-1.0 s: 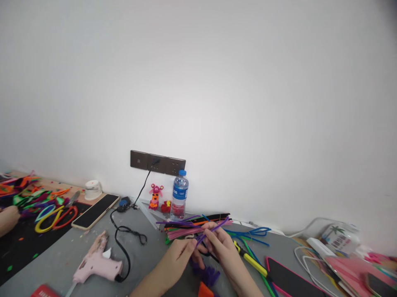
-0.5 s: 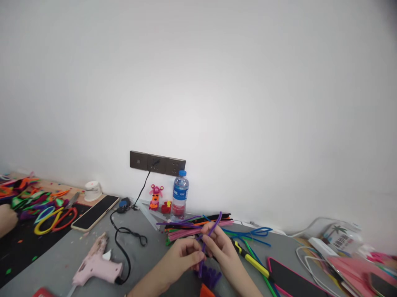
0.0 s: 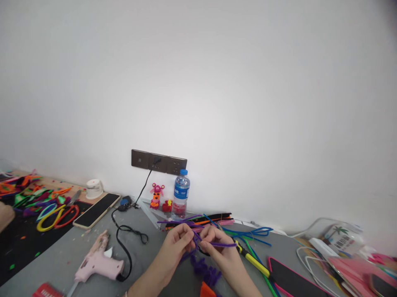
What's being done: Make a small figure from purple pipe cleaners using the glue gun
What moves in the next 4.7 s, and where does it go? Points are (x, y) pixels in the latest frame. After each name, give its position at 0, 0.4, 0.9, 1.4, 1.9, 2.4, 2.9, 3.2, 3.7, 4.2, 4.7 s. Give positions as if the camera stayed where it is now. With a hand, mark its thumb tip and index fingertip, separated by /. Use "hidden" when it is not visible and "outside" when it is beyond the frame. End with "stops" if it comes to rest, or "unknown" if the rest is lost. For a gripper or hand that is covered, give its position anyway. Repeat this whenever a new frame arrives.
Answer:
purple pipe cleaner: (203, 242) (205, 238) (213, 247) (211, 232) (212, 229) (208, 234) (206, 237) (207, 239) (208, 237) (207, 238) (207, 242)
left hand: (195, 231)/(190, 240) (201, 238)/(195, 246) (208, 263)/(202, 269) (204, 273)/(202, 264) (199, 260)/(205, 257) (200, 239)/(201, 233) (195, 232)/(196, 234) (195, 232)/(193, 236) (197, 240)/(194, 237) (199, 238)/(195, 238) (200, 241)/(197, 243)
right hand: (202, 240)/(208, 249) (205, 233)/(202, 237) (212, 228)/(211, 246) (216, 223)/(211, 228) (216, 224)/(212, 227) (206, 231)/(207, 234) (204, 233)/(208, 239) (203, 238)/(206, 241) (206, 234)/(207, 239) (203, 237)/(207, 239) (205, 242)/(205, 245)

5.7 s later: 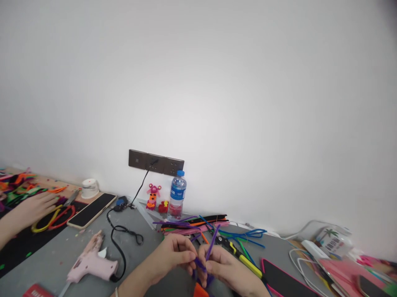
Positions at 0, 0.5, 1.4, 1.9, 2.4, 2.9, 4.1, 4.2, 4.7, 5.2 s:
purple pipe cleaner: (204, 265) (207, 260) (207, 241) (195, 240) (199, 254) (200, 242) (195, 239) (193, 237) (189, 234) (188, 236)
left hand: (198, 255)/(196, 258) (199, 268)/(193, 261) (203, 265)/(199, 258) (194, 236)/(189, 243) (198, 266)/(189, 264) (196, 248)/(195, 241) (194, 241)/(189, 235) (193, 238)/(188, 237) (191, 235)/(190, 232) (186, 232)/(183, 230)
right hand: (207, 266)/(204, 268) (209, 258)/(208, 259) (206, 239)/(206, 242) (193, 241)/(195, 248) (198, 251)/(194, 246) (200, 236)/(202, 242) (195, 236)/(197, 245) (193, 237)/(194, 245) (193, 241)/(189, 244) (194, 240)/(194, 241)

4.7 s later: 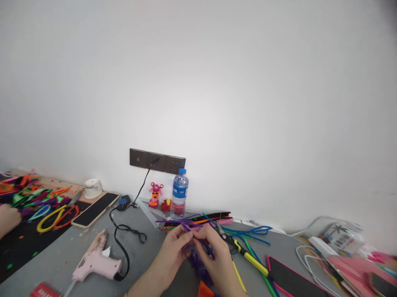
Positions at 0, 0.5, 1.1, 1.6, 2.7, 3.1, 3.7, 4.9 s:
purple pipe cleaner: (192, 233) (191, 234) (194, 237) (201, 254) (202, 245) (203, 243) (201, 243) (198, 237)
left hand: (194, 233)/(193, 230) (188, 231)/(186, 228) (194, 234)/(190, 235) (209, 271)/(202, 263) (202, 249)/(208, 258) (201, 249)/(208, 254) (201, 245)/(202, 250) (199, 240)/(197, 241)
right hand: (197, 240)/(192, 242) (197, 238)/(197, 239) (201, 238)/(200, 241) (200, 259)/(200, 250) (204, 241)/(207, 244) (207, 237)/(211, 241) (203, 238)/(207, 245) (199, 240)/(205, 245)

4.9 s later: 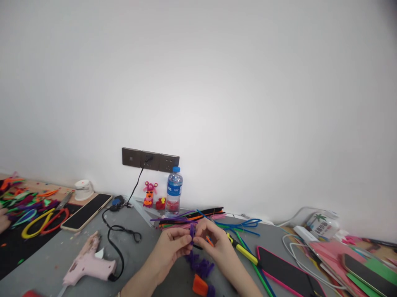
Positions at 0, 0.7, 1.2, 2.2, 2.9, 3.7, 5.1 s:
purple pipe cleaner: (192, 233) (196, 237) (191, 235) (191, 238) (190, 255) stops
purple pipe cleaner: hidden hidden hidden hidden hidden (182, 243) (194, 234)
left hand: (193, 236)/(191, 237) (197, 242)/(197, 247) (190, 235)/(184, 251) (196, 241)/(181, 255) (189, 236)/(187, 251) (172, 249)/(178, 247) (192, 244)/(194, 239)
right hand: (193, 236)/(199, 240) (194, 238)/(197, 243) (193, 232)/(194, 234) (193, 236)/(197, 245) (205, 250)/(207, 254) (205, 251)/(206, 252) (198, 234)/(198, 230)

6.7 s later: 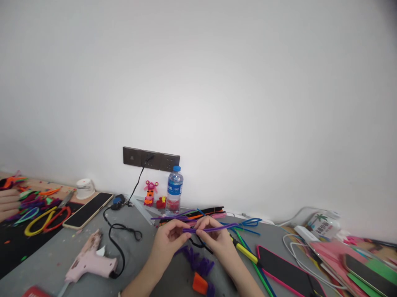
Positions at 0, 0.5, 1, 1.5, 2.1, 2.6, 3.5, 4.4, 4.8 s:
purple pipe cleaner: (200, 231) (200, 236) (200, 241) (200, 245) (200, 241) (209, 228) (195, 233) (197, 261) (198, 229)
left hand: (191, 234)/(189, 229) (191, 230)/(189, 234) (193, 234)/(191, 238) (197, 240)/(194, 243) (194, 236)/(192, 238) (195, 243)/(194, 243) (194, 231)/(191, 243) (201, 281)/(202, 279) (193, 239)/(192, 232)
right hand: (197, 228)/(200, 233) (199, 236)/(201, 237) (200, 241)/(200, 244) (201, 247)/(197, 249) (197, 244)/(199, 243) (210, 227)/(208, 230) (193, 234)/(194, 236) (195, 268)/(193, 256) (198, 228)/(200, 228)

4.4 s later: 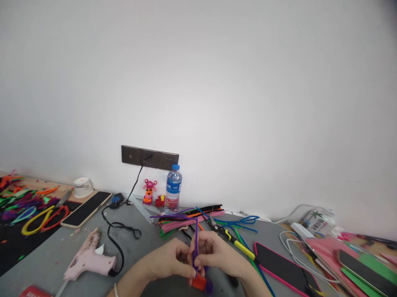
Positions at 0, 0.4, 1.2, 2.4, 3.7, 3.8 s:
purple pipe cleaner: (196, 258) (196, 227) (195, 233) (189, 229) (192, 229) (192, 233)
left hand: (199, 277)/(200, 276) (192, 237)/(190, 229) (189, 236)/(188, 240) (186, 225)/(183, 227) (193, 237)/(192, 248) (194, 240)/(191, 257)
right hand: (194, 265)/(192, 253) (197, 226)/(199, 226) (195, 231)/(197, 234) (190, 230)/(191, 233) (191, 230)/(195, 231) (191, 231)/(195, 232)

